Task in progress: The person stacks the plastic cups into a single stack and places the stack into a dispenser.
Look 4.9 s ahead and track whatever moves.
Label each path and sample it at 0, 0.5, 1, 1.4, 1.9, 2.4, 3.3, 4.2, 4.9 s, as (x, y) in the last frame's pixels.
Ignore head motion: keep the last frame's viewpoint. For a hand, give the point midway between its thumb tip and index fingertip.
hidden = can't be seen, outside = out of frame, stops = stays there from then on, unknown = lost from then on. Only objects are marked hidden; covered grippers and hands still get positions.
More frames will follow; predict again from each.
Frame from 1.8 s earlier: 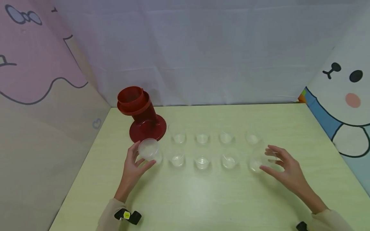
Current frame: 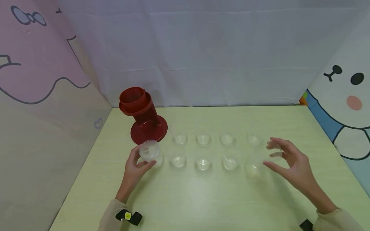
clear plastic cup: (260, 157) (257, 155) (251, 153) (247, 153) (238, 152) (232, 152) (220, 152) (206, 152) (197, 152)
right hand: (268, 151) (265, 149) (257, 146) (252, 146) (243, 146) (234, 146) (222, 147) (208, 149) (197, 149)

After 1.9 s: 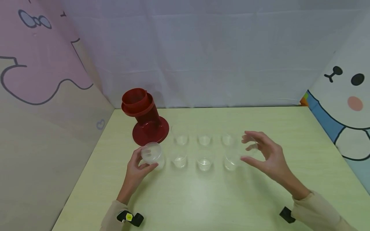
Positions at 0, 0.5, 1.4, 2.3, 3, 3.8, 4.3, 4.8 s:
clear plastic cup: (239, 152) (233, 152) (221, 152) (207, 151) (198, 152) (187, 150) (182, 150) (178, 150)
right hand: (244, 146) (235, 146) (223, 147) (209, 149) (199, 148) (187, 147) (182, 147) (178, 146)

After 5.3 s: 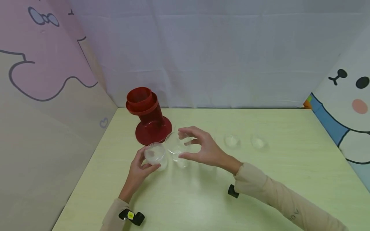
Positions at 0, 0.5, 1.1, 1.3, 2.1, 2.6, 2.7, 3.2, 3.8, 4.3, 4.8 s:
clear plastic cup: (177, 146) (172, 145) (163, 143) (160, 143) (154, 145) (154, 148) (154, 148) (154, 149) (154, 152) stops
right hand: (178, 143) (172, 142) (164, 140) (160, 140) (155, 143) (153, 146) (153, 146) (154, 147) (154, 149) (155, 151) (155, 153)

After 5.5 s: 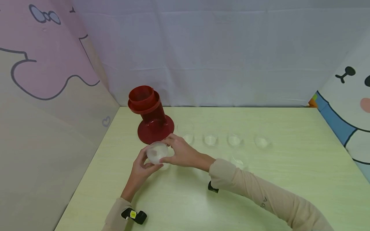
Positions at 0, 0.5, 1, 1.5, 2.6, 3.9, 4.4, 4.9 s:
right hand: (158, 153) (161, 152) (167, 151) (172, 153) (188, 160) (213, 158) (223, 156) (232, 155)

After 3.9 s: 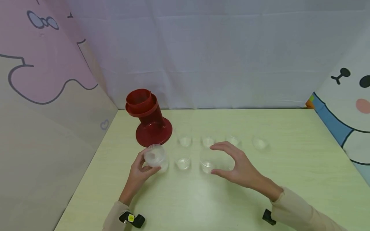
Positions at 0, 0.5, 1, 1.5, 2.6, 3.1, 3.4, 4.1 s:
clear plastic cup: (236, 162) (236, 162) (236, 162) (236, 162) (238, 161) (238, 160) (239, 159) (240, 155)
right hand: (210, 160) (220, 158) (229, 157) (234, 157) (237, 159) (237, 158) (238, 157) (240, 154)

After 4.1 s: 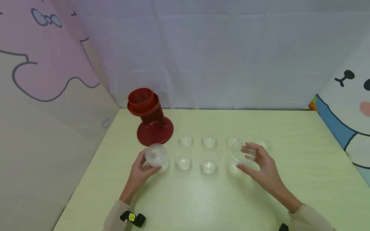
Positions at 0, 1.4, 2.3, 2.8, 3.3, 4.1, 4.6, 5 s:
clear plastic cup: (242, 156) (229, 151) (219, 150) (212, 149) (202, 148) (185, 147) (176, 146) (171, 145)
right hand: (241, 155) (229, 150) (218, 149) (210, 148) (202, 146) (186, 146) (177, 145) (172, 145)

